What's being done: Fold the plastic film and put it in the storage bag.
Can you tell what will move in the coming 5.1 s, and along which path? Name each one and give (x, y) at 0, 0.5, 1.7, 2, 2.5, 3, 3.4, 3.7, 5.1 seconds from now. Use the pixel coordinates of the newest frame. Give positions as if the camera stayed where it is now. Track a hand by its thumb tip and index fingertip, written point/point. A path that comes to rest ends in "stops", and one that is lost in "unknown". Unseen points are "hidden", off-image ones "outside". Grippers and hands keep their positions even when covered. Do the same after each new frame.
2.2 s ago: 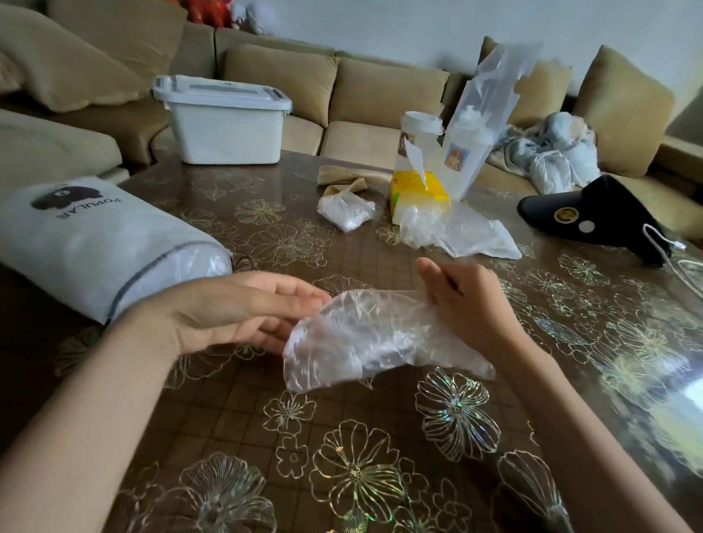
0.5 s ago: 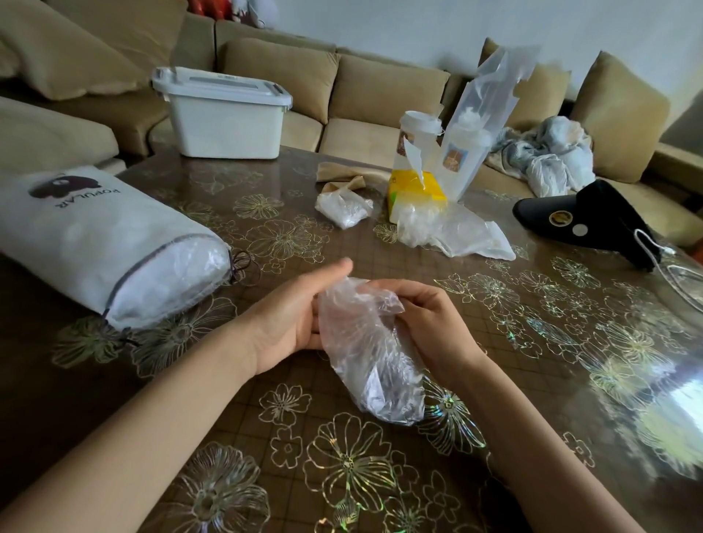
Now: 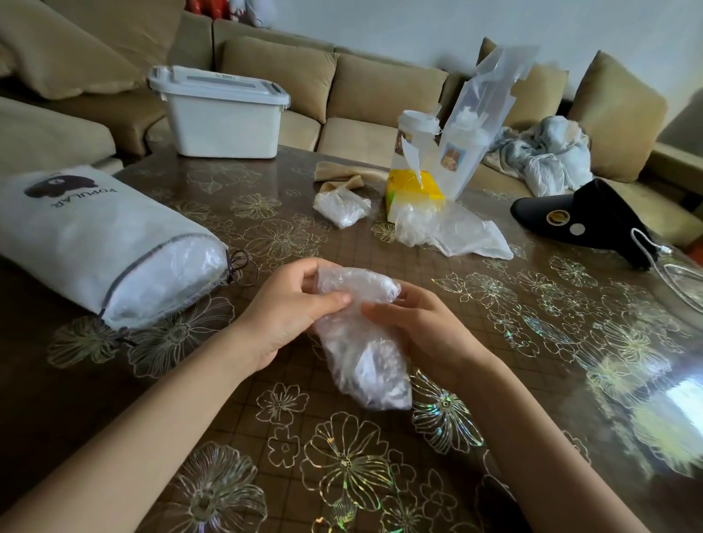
clear plastic film cover: (362, 335) (368, 328) (362, 308) (354, 318) (352, 298) (362, 300) (345, 322) (280, 325) (168, 302)
left hand: (351, 296)/(353, 275) (347, 252)/(382, 301) (338, 298)/(353, 296) (356, 283)/(367, 306) (340, 293)/(345, 271) (342, 303)/(354, 286) (352, 311)/(350, 296) (281, 306)/(281, 298) (122, 176)/(163, 154)
right hand: (358, 310)/(351, 295) (370, 302)/(371, 291) (370, 303)/(371, 288) (373, 309)/(365, 302) (359, 303)/(360, 291) (376, 315)/(389, 298) (372, 316)/(369, 306) (291, 315)/(298, 300) (158, 314)/(132, 274)

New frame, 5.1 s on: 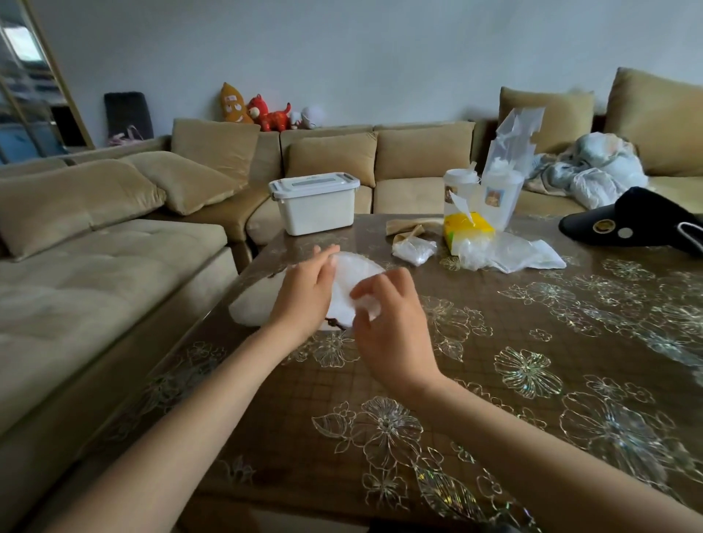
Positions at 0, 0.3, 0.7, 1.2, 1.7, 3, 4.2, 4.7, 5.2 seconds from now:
small folded plastic film: (414, 251) (414, 251) (414, 251) (414, 251) (414, 251) (418, 303) (428, 304) (401, 312) (343, 327)
white drawstring storage bag: (302, 291) (327, 278) (276, 309) (289, 302) (276, 295) (276, 295) (276, 295) (276, 295) (282, 300)
left hand: (331, 252)/(338, 238) (304, 233)/(326, 230) (304, 279)/(324, 274) (329, 328)/(336, 303) (410, 291)/(408, 283) (413, 297)/(421, 291) (403, 286)/(414, 281) (322, 289)/(313, 260) (332, 287)/(331, 263)
right hand: (360, 312)/(351, 293) (303, 329)/(295, 292) (299, 364)/(295, 345) (354, 375)/(332, 365) (412, 291)/(409, 275) (430, 303)/(429, 295) (433, 305)/(435, 305) (400, 309)/(407, 306) (341, 316)/(344, 314)

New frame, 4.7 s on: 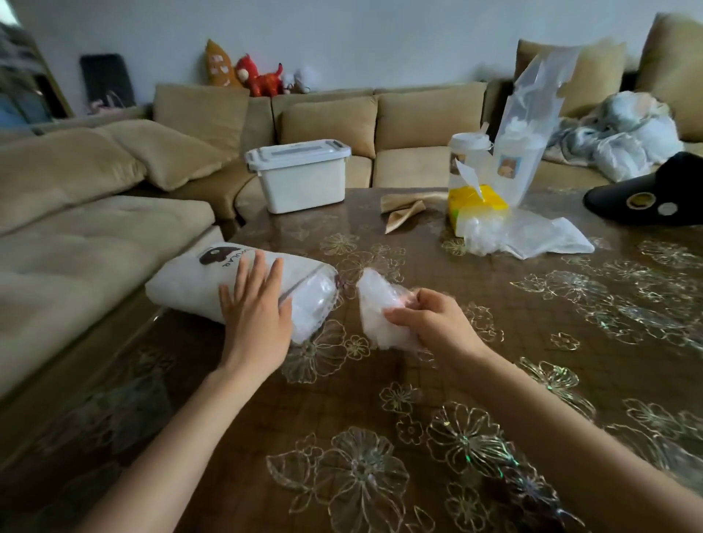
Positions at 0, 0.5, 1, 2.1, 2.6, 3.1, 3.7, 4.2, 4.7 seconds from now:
small folded plastic film: (386, 311) (301, 339) hidden hidden hidden hidden hidden hidden hidden
clear plastic film cover: (505, 232) (505, 232) (505, 232) (505, 232) (505, 232) (459, 323) (451, 343) (453, 361) (470, 361)
left hand: (284, 285)/(273, 247) (288, 286)/(290, 252) (277, 329)/(285, 294) (289, 347)/(283, 295) (428, 296)/(425, 273) (418, 275)/(416, 267) (393, 303)/(390, 282) (464, 361)/(446, 302) (451, 429)/(448, 361)
right hand: (381, 311)/(390, 308) (298, 325)/(300, 324) (306, 270)/(242, 303) (313, 301)/(303, 316) (511, 244)/(507, 230) (450, 278)/(451, 266) (480, 325)/(486, 312) (460, 375)/(444, 312) (514, 409)/(487, 359)

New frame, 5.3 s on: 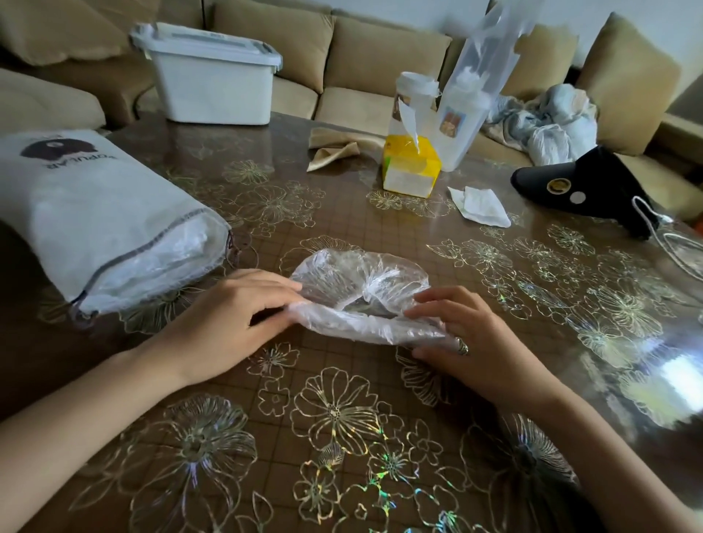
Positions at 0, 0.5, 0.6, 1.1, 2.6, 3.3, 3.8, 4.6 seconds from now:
clear plastic film cover: (368, 299) (366, 295) (365, 303) (366, 294) (362, 303) (356, 319) (370, 340) (364, 326)
left hand: (307, 319)/(316, 302) (311, 259)/(294, 302) (312, 258)/(299, 296) (331, 252)/(305, 265) (362, 264)/(377, 272) (356, 271)/(358, 268) (360, 242)/(374, 287) (348, 298)/(365, 280)
right hand: (404, 357)/(396, 313) (422, 279)/(420, 313) (415, 268)/(428, 308) (403, 268)/(418, 280) (373, 316)/(366, 299) (397, 288)/(375, 271) (411, 298)/(383, 300) (381, 307)/(377, 299)

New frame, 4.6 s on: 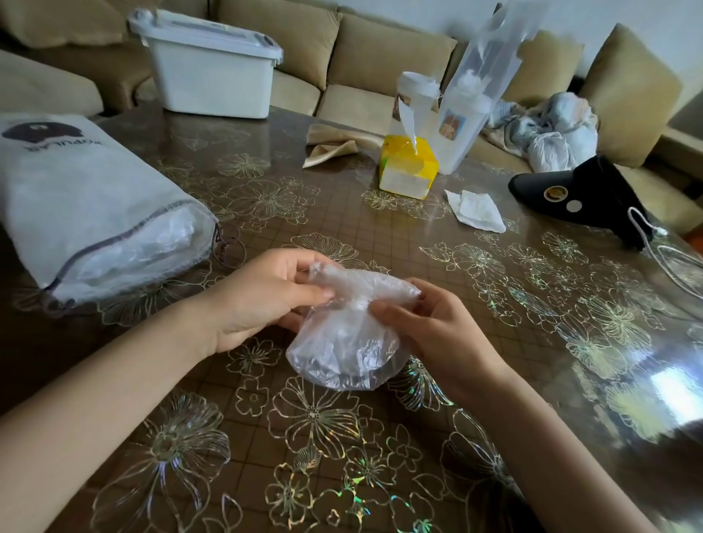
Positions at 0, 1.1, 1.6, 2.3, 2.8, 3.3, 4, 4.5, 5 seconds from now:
clear plastic film cover: (351, 327) (357, 309) (365, 302) (315, 289) (192, 328) (225, 298) (233, 36) hidden hidden
white drawstring storage bag: (85, 203) (85, 203) (85, 203) (85, 203) (85, 203) (69, 172) (183, 200) (303, 363) (307, 363)
left hand: (337, 297)/(356, 280) (369, 308)/(375, 302) (360, 297)/(365, 289) (308, 256)/(331, 288) (153, 269)/(157, 255) (132, 273)/(131, 214) (122, 22)/(188, 50) (179, 49)/(252, 92) (197, 71)/(235, 123)
right hand: (371, 309)/(368, 301) (391, 316)/(385, 312) (374, 319)/(380, 288) (352, 312)/(350, 318) (129, 262)/(157, 225) (220, 292)/(230, 274) (230, 17)/outside unknown

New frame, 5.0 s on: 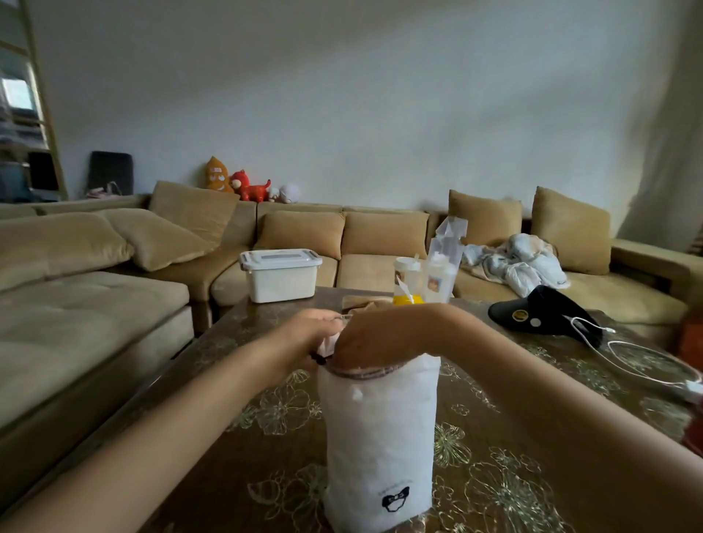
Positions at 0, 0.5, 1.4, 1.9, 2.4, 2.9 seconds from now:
white drawstring storage bag: (379, 431) (381, 420) (380, 415) (355, 393) (359, 385) (362, 385)
left hand: (355, 332)/(360, 340) (344, 320)/(360, 333) (342, 315)/(341, 323) (293, 287)/(299, 285) (289, 294)/(291, 290) (233, 294)/(235, 298)
right hand: (326, 360)/(352, 371) (410, 315)/(420, 327) (430, 330)/(425, 321) (457, 304)/(447, 309) (455, 317)/(445, 312) (488, 300)/(483, 312)

